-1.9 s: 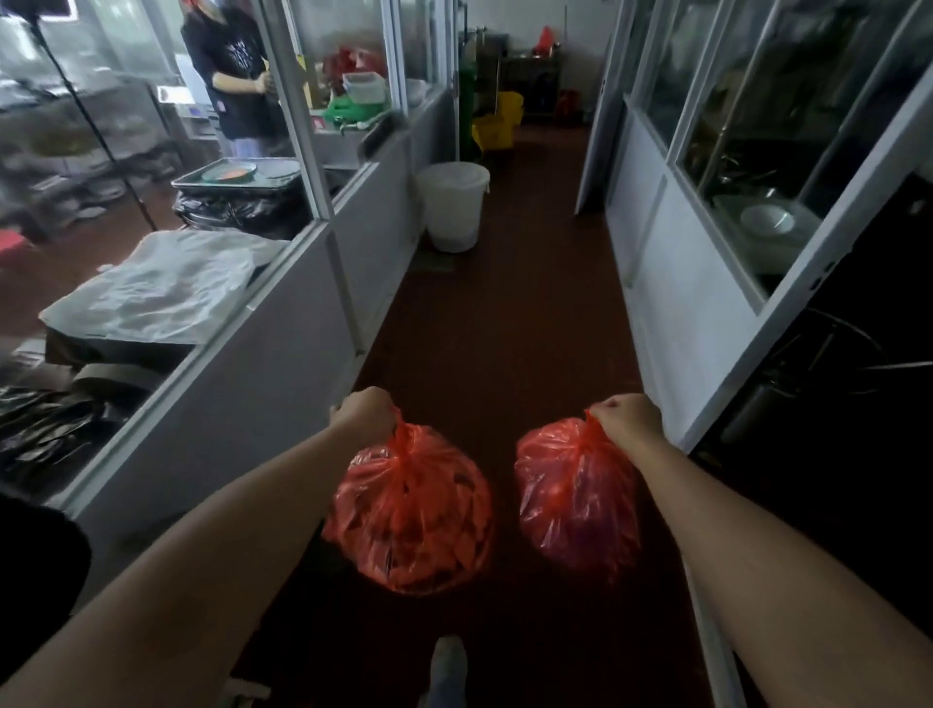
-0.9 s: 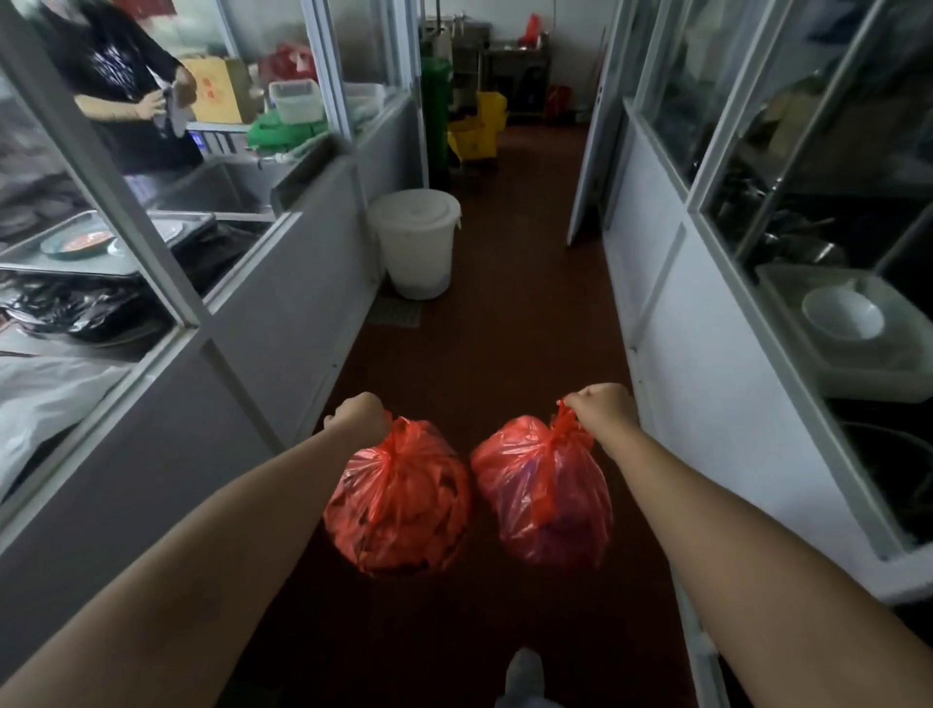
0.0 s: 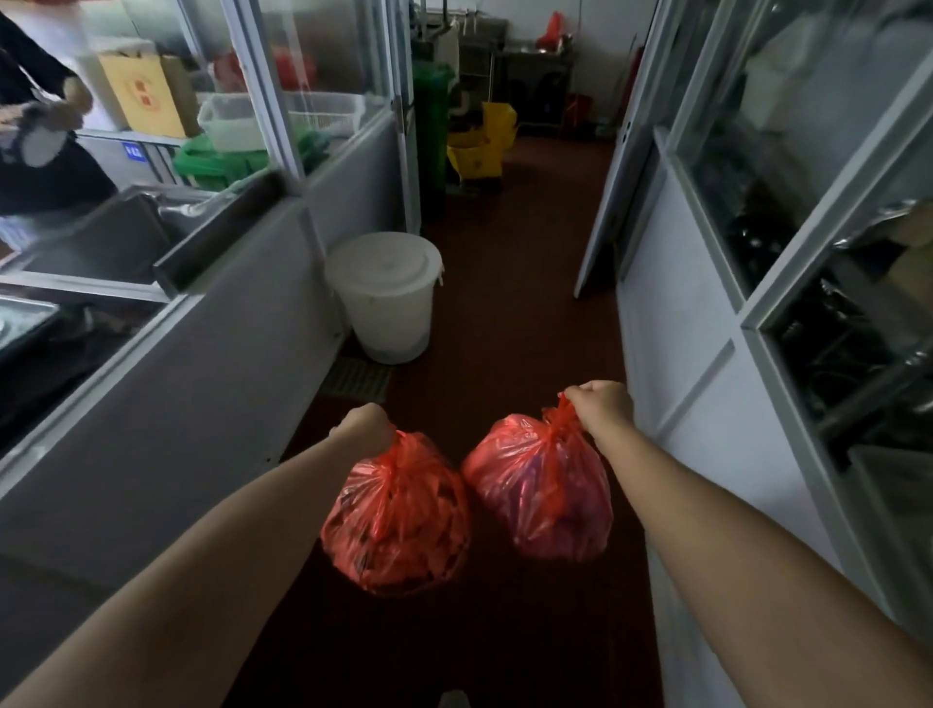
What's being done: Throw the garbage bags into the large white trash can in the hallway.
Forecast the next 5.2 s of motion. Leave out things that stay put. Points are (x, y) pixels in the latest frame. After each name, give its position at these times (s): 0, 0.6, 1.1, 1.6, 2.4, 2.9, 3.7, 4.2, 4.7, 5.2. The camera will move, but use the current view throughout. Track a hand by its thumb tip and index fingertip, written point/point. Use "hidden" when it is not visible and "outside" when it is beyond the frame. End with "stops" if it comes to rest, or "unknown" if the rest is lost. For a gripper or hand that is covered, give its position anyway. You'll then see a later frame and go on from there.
red garbage bag with orange scraps: (397, 517) (457, 345) (480, 289) (485, 260) (474, 262) (467, 298) (463, 329) stops
red garbage bag with purple contents: (539, 486) (547, 330) (538, 266) (525, 242) (489, 240) (476, 279) (466, 305) stops
left hand: (390, 425)/(385, 433) (446, 271)/(444, 279) (468, 236)/(465, 242) (471, 219)/(471, 224) (466, 234)/(465, 241) (466, 273)/(466, 278) (463, 313)/(462, 319) (461, 293)/(451, 304) (426, 237)/(418, 246) (396, 249)/(385, 252)
right hand: (565, 386)/(566, 396) (558, 248)/(560, 255) (545, 198)/(547, 205) (526, 183)/(533, 184) (490, 192)/(499, 195) (480, 241)/(484, 239) (470, 275)/(471, 276) (466, 263)/(462, 265) (439, 221)/(434, 225) (424, 242)/(419, 245)

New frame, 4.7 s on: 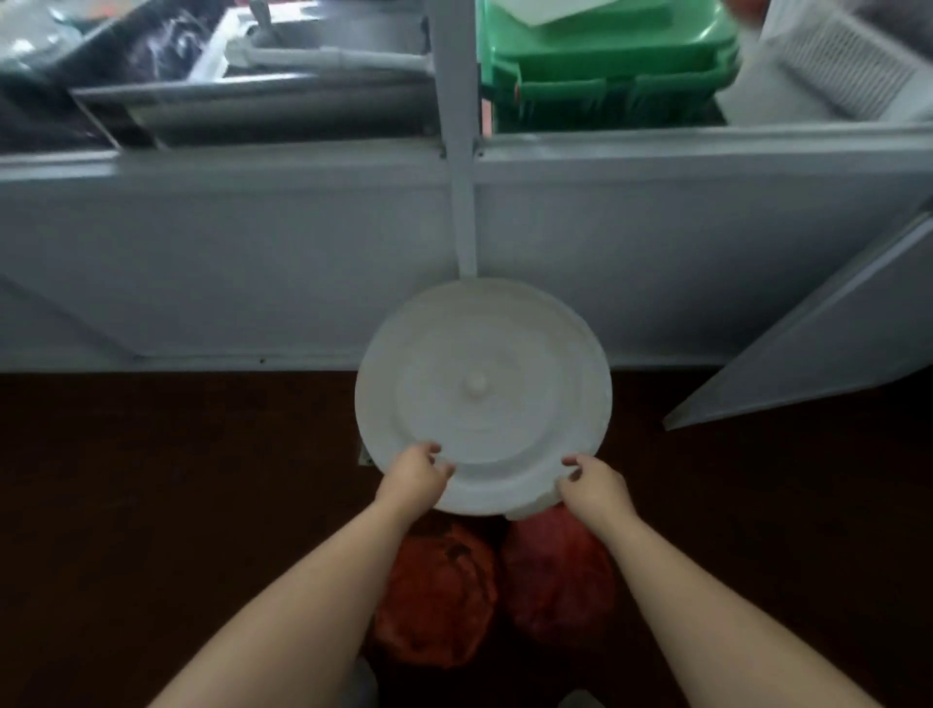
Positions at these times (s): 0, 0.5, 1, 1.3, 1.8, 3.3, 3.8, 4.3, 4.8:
red garbage bag with orange scraps: (436, 596) (436, 596) (436, 596) (436, 596) (436, 596) (429, 595) (419, 606) (336, 590) (248, 420)
round white trash can lid: (481, 391) (481, 391) (474, 391) (464, 390) (350, 451) outside outside outside outside
left hand: (452, 463)/(436, 448) (475, 393)/(470, 371) (486, 392)/(482, 372) (475, 392)/(469, 376) (376, 446)/(364, 430) outside outside outside outside
right hand: (561, 478)/(562, 463) (518, 451)/(522, 440) (537, 463)/(539, 454) (575, 494)/(574, 488) (591, 551)/(587, 547) (432, 612)/(440, 596) (409, 604)/(412, 606) (289, 541)/(294, 544) (168, 301)/(189, 301)

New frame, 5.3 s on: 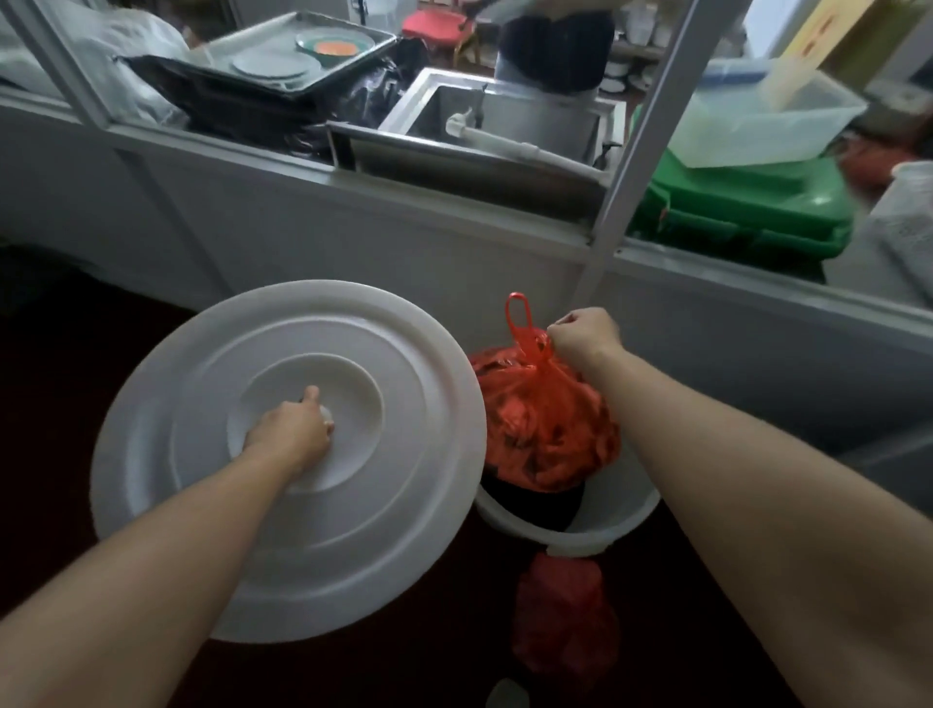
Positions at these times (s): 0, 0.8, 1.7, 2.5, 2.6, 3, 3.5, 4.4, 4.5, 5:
red garbage bag with orange scraps: (545, 416) (537, 467) (530, 477) stops
red garbage bag with purple contents: (564, 620) (564, 620) (564, 620) (564, 620) (560, 616) (557, 617) (549, 620) (391, 598) (387, 564) (484, 420)
round white trash can lid: (294, 445) (382, 478) (334, 587) (393, 686) (397, 685) (401, 674) (372, 677) (93, 699) (80, 665) (245, 500)
left hand: (331, 421)/(314, 403) (396, 467)/(382, 457) (360, 563)/(347, 551) (407, 671)/(391, 656) (410, 671)/(395, 657) (413, 663)/(398, 650) (390, 656)/(374, 634) (144, 641)/(129, 619) (131, 607)/(115, 581) (285, 463)/(267, 432)
right hand: (557, 339)/(550, 344) (570, 440)/(567, 441) (547, 562)/(540, 566) (576, 643)/(594, 622) (576, 642)/(592, 623) (589, 624)/(590, 624) (579, 636)/(580, 641) (434, 548)/(438, 552) (428, 504)/(438, 510) (524, 360)/(523, 373)

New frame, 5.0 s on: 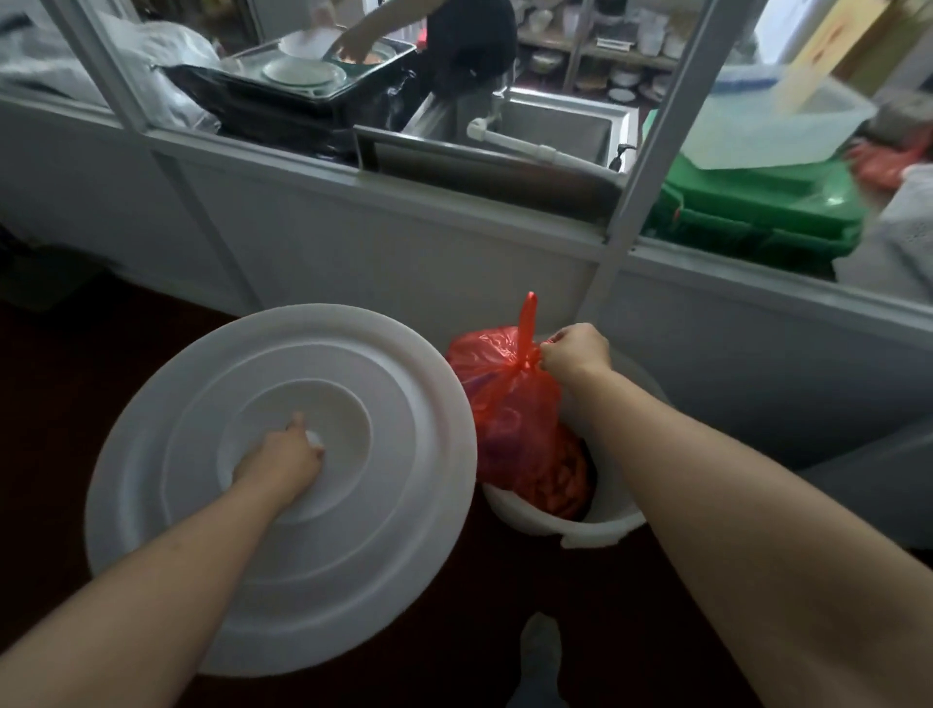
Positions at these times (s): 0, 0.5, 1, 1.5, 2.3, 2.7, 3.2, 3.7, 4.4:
red garbage bag with purple contents: (507, 404) (602, 416) (606, 415) (606, 415) hidden hidden hidden hidden hidden
round white trash can lid: (286, 473) (414, 443) (449, 425) (512, 410) (572, 421) (572, 421) (575, 419) (600, 391) hidden
left hand: (319, 442)/(302, 414) (425, 428)/(410, 415) (461, 414)/(445, 399) (526, 401)/(515, 385) (587, 418)/(577, 403) (587, 419)/(576, 403) (586, 424)/(571, 403) (542, 359)/(523, 357) (41, 346)/(49, 354)
right hand: (547, 347)/(545, 360) (619, 376)/(611, 379) (637, 393)/(631, 400) (656, 404)/(651, 409) (654, 437)/(650, 438) (653, 438)/(648, 440) (653, 436)/(648, 439) (596, 366)/(595, 375) (184, 305)/(174, 316)

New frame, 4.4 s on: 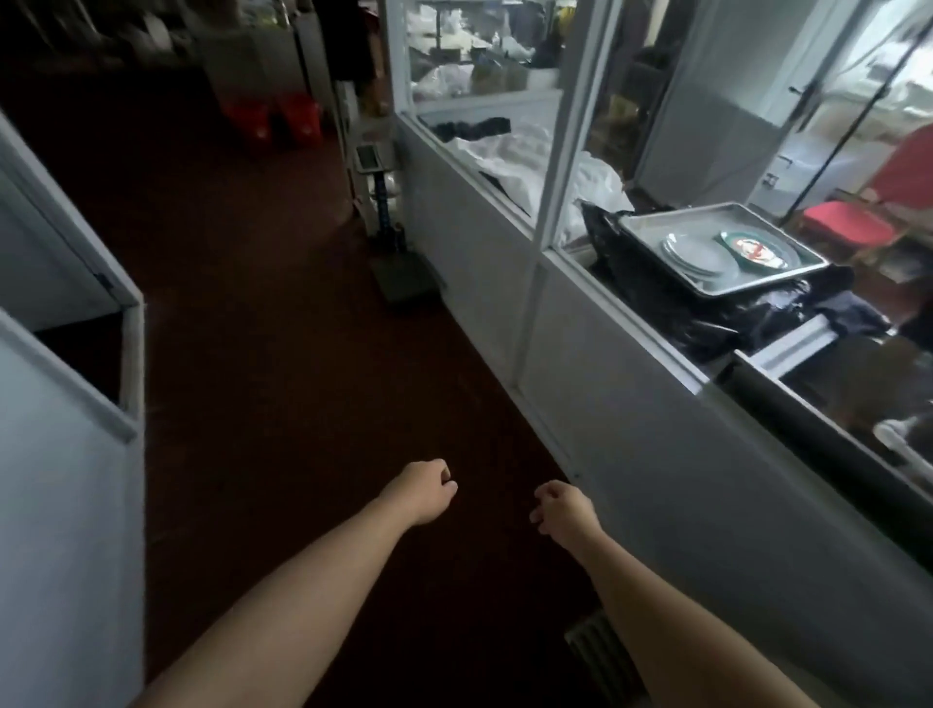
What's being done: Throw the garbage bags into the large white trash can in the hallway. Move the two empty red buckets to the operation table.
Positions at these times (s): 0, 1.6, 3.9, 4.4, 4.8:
left hand: (447, 475)/(443, 475) (222, 169)/(222, 175) (139, 33)/(143, 36) (157, 17)/(160, 18) (172, 17)/(175, 18)
right hand: (541, 494)/(527, 493) (280, 152)/(281, 159) (193, 37)/(191, 38) (208, 23)/(205, 25) (217, 23)/(215, 25)

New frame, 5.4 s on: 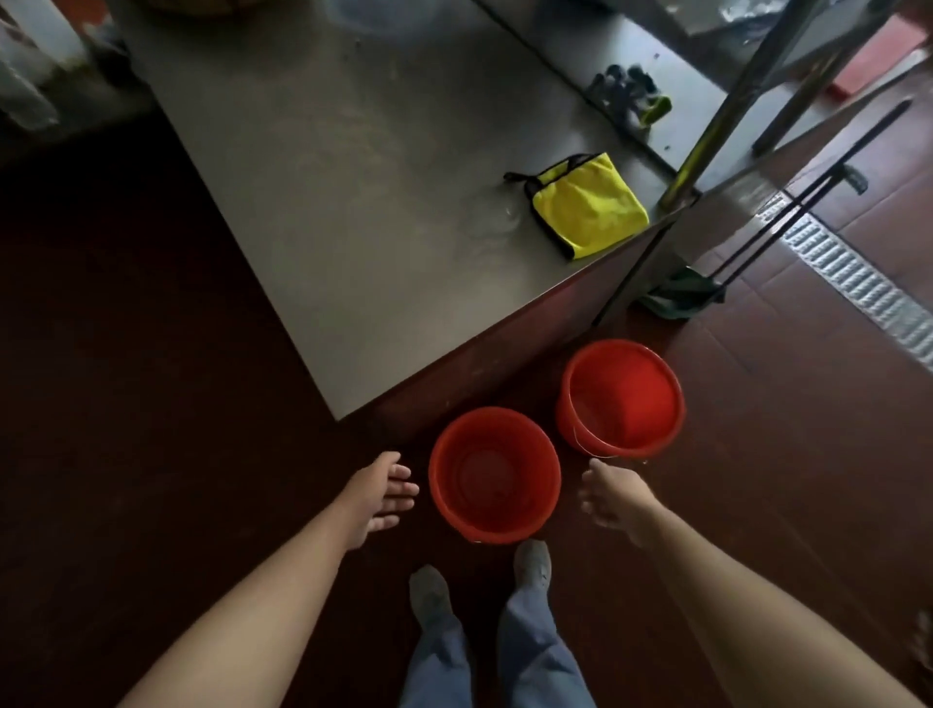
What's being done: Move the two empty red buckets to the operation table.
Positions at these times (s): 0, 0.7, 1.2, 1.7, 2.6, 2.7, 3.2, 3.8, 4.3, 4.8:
red plastic bucket: (494, 474) (494, 474) (493, 479) (502, 484) (554, 538) (550, 536) (484, 352) (423, 165) (391, 151) (391, 151)
left hand: (398, 459)/(413, 478) (402, 448)/(425, 464) (411, 446)/(426, 460) (410, 449)/(430, 464) (291, 441)/(364, 493) (227, 422)/(323, 486) outside/(125, 251) (149, 58)/(230, 147) (150, 43)/(181, 125) outside
right hand: (591, 461)/(580, 484) (575, 441)/(558, 461) (569, 444)/(560, 461) (587, 444)/(565, 467) (795, 403)/(724, 477) (831, 369)/(743, 458) (809, 26)/(726, 177) (548, 1)/(539, 81) outside/(509, 29) outside

